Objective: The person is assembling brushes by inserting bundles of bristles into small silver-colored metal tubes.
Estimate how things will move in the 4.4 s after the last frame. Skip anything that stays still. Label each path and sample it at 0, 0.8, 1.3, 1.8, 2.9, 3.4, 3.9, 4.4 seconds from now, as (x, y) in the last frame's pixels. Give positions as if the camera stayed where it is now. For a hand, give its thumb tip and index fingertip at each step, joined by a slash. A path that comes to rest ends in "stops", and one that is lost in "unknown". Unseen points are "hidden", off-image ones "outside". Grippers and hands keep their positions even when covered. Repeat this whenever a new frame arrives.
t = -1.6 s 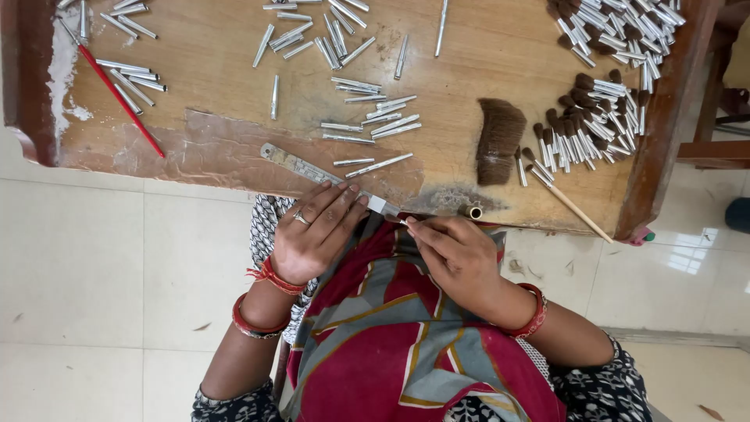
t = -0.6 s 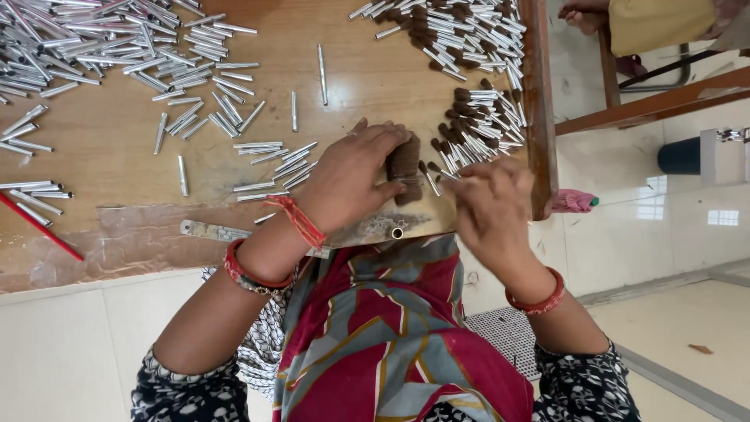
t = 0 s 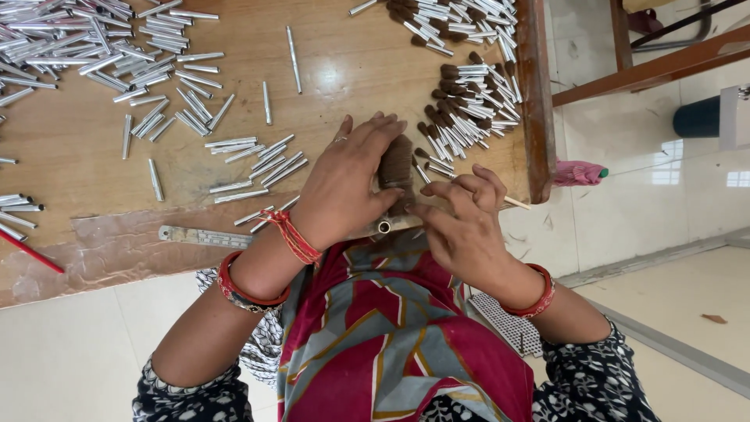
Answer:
large stack of brown bristles: (396, 170) (400, 168) (389, 147) stops
small tuft of brown bristles: hidden (403, 218) (401, 216) (397, 248) (397, 222) (393, 218) (388, 230) (391, 217)
left hand: (397, 196)/(399, 122) (393, 191)/(398, 117) (334, 204)/(313, 165) (387, 263)/(389, 243) (385, 235)/(376, 211) (383, 233)/(389, 218) (380, 242)/(369, 203) (367, 239)/(353, 197)
right hand: (432, 224)/(413, 215) (419, 228)/(409, 221) (421, 230)/(404, 212) (415, 255)/(407, 244) (416, 229)/(410, 219) (409, 229)/(402, 215) (399, 250)/(391, 222) (397, 230)/(388, 208)

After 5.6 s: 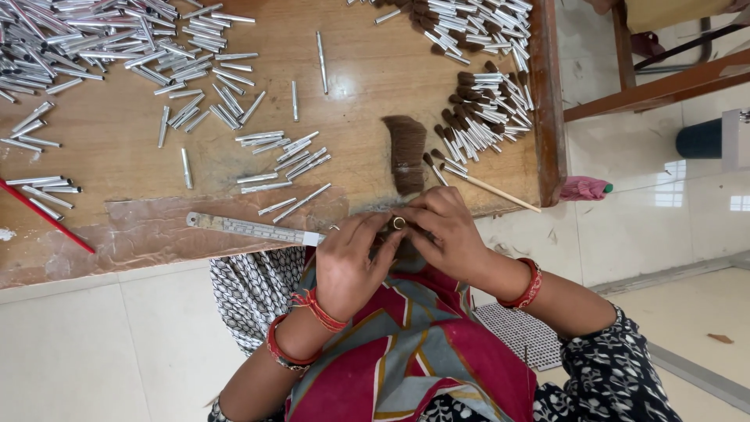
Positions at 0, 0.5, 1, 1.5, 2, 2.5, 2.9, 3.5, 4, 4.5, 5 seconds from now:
small tuft of brown bristles: (398, 223) (398, 220) (403, 220) (408, 259) (409, 261) (401, 269) (408, 259) (413, 255) (403, 251) (400, 257) (398, 257)
left hand: (398, 234)/(387, 217) (388, 232)/(387, 214) (398, 242)/(383, 221) (403, 268)/(412, 267) (386, 265)/(391, 261) (401, 274)/(405, 276) (362, 249)/(364, 247) (291, 152)/(289, 150) (282, 186)/(290, 159) (381, 257)/(379, 250) (380, 255)/(380, 249)
right hand: (408, 235)/(395, 212) (403, 235)/(393, 207) (413, 226)/(410, 218) (426, 266)/(420, 257) (425, 261)/(417, 249) (420, 282)/(407, 267) (422, 268)/(412, 259) (432, 260)/(420, 251) (417, 261)/(411, 252) (416, 267)/(414, 257) (405, 264)/(405, 253)

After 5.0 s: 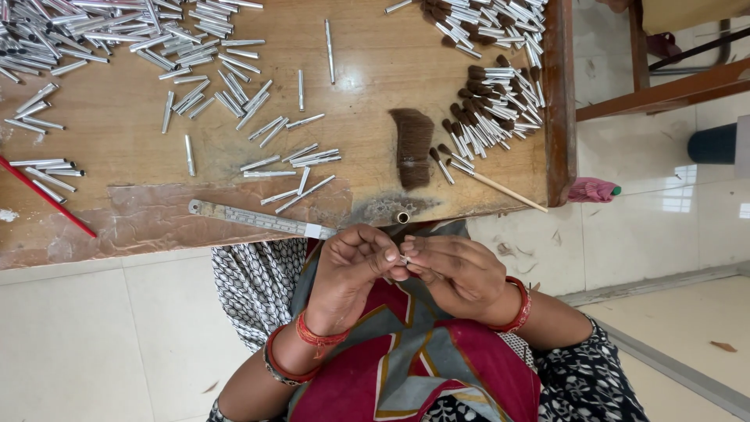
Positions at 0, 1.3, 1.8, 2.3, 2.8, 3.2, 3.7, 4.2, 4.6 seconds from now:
small tuft of brown bristles: (407, 254) (411, 252) (412, 249) (406, 246) hidden hidden hidden hidden (413, 233)
silver metal tube: (401, 259) (398, 251) (401, 248) (401, 246) (373, 221) (385, 214) (396, 220) (402, 221) (413, 236)
thin wooden stick: (499, 186) (499, 186) (499, 186) (499, 186) (489, 185) (433, 231) (435, 236) (494, 188) (499, 187)
left hand: (388, 251)/(388, 245) (385, 252)/(383, 241) (385, 251)/(382, 242) (390, 253)/(387, 244) (372, 222)/(372, 213) (383, 216)/(383, 209) (393, 226)/(388, 217) (397, 234)/(398, 219) (412, 248)/(410, 238)
right hand: (414, 261)/(414, 251) (423, 268)/(417, 244) (407, 278)/(415, 245) (407, 271)/(410, 240) (489, 194)/(489, 173) (453, 245)/(438, 230) (451, 247)/(434, 233) (491, 199)/(486, 183) (421, 242)/(424, 233)

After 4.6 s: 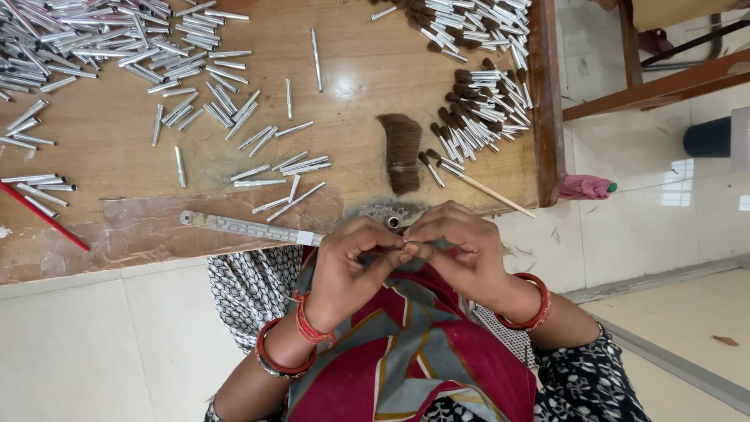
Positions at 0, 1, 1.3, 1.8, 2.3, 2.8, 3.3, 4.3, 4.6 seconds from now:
small tuft of brown bristles: (404, 238) (419, 257) (416, 253) (409, 252) (396, 239) hidden hidden (363, 263) (332, 254)
silver metal tube: (404, 241) (419, 260) (416, 257) (414, 244) (391, 241) (405, 254) (411, 262) (357, 264) (346, 255)
left hand: (404, 253)/(401, 243) (411, 266)/(415, 255) (407, 262)/(411, 253) (404, 277)/(406, 281) (390, 255)/(390, 241) (405, 270)/(403, 259) (408, 274)/(410, 262) (360, 272)/(358, 265) (302, 246)/(301, 234)
right hand: (412, 247)/(415, 237) (426, 260)/(427, 255) (424, 255)/(426, 250) (423, 254)/(421, 243) (410, 265)/(416, 256) (409, 254)/(415, 251) (416, 260)/(421, 257) (374, 275)/(368, 261) (361, 262)/(351, 251)

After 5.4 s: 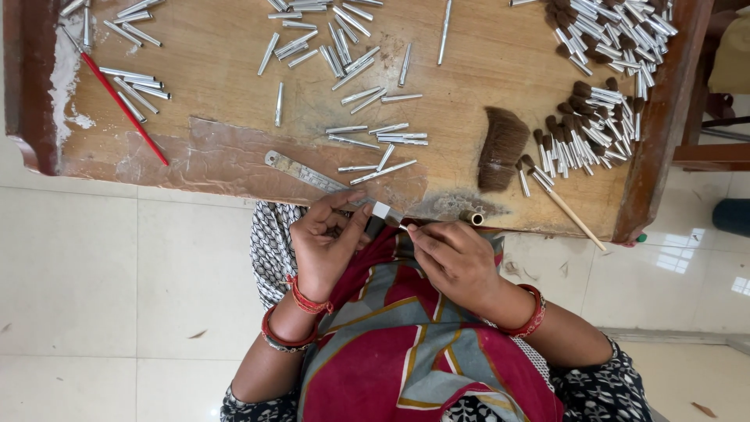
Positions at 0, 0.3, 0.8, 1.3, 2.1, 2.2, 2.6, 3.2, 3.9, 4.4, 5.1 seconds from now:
large stack of brown bristles: (502, 149) (502, 149) (502, 149) (502, 149) (502, 149) (502, 149) (504, 149) (508, 159) (499, 165) stops
small tuft of brown bristles: (393, 223) (396, 225) (435, 242) (466, 210) (512, 162) (517, 157) hidden hidden hidden hidden hidden
silver metal tube: (405, 229) (409, 231) (437, 254) (438, 261) (520, 179) (530, 169) hidden hidden hidden hidden hidden
left hand: (367, 212)/(360, 194) (377, 224)/(369, 202) (423, 256)/(426, 243) (441, 275)/(434, 267) (459, 178)/(462, 164) (463, 166)/(469, 151) (482, 146)/(477, 123) (485, 132)/(475, 107) (413, 203)/(409, 185) (372, 211)/(373, 184) (464, 223)/(469, 191)
right hand: (415, 243)/(411, 228) (419, 244)/(417, 228) (451, 260)/(454, 240) (449, 260)/(452, 257) (535, 182)/(547, 180) (528, 182)/(540, 181) (492, 208)/(539, 109) (557, 185)/(560, 111) (490, 235)/(488, 213) (493, 200)/(501, 170) (529, 214)/(524, 200)

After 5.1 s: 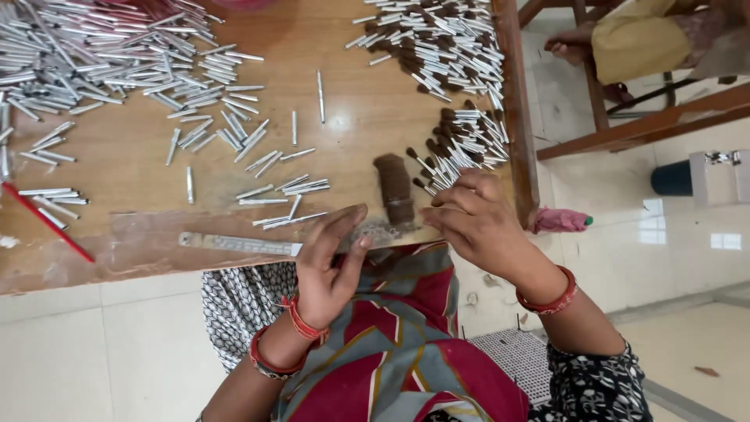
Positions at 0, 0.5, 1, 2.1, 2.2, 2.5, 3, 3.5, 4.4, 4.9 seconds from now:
large stack of brown bristles: (395, 189) (423, 184) (423, 180) (426, 183) (426, 183) (426, 183) (430, 195) (429, 199) (426, 178) (426, 178)
small tuft of brown bristles: hidden hidden hidden hidden hidden hidden hidden (429, 236) (421, 239) (425, 257)
left hand: (367, 241)/(364, 211) (424, 231)/(422, 196) (422, 219)/(422, 197) (393, 236)/(400, 182) (398, 238)/(402, 182) (416, 228)/(395, 167) (427, 221)/(442, 139) (427, 229)/(439, 137) (415, 214)/(405, 158) (414, 262)/(420, 253)
right hand: (436, 225)/(425, 213) (438, 225)/(432, 206) (436, 223)/(430, 205) (467, 263)/(468, 194) (475, 264)/(468, 190) (434, 269)/(460, 213) (456, 248)/(434, 233) (437, 247)/(434, 239) (440, 256)/(430, 234) (437, 263)/(436, 257)

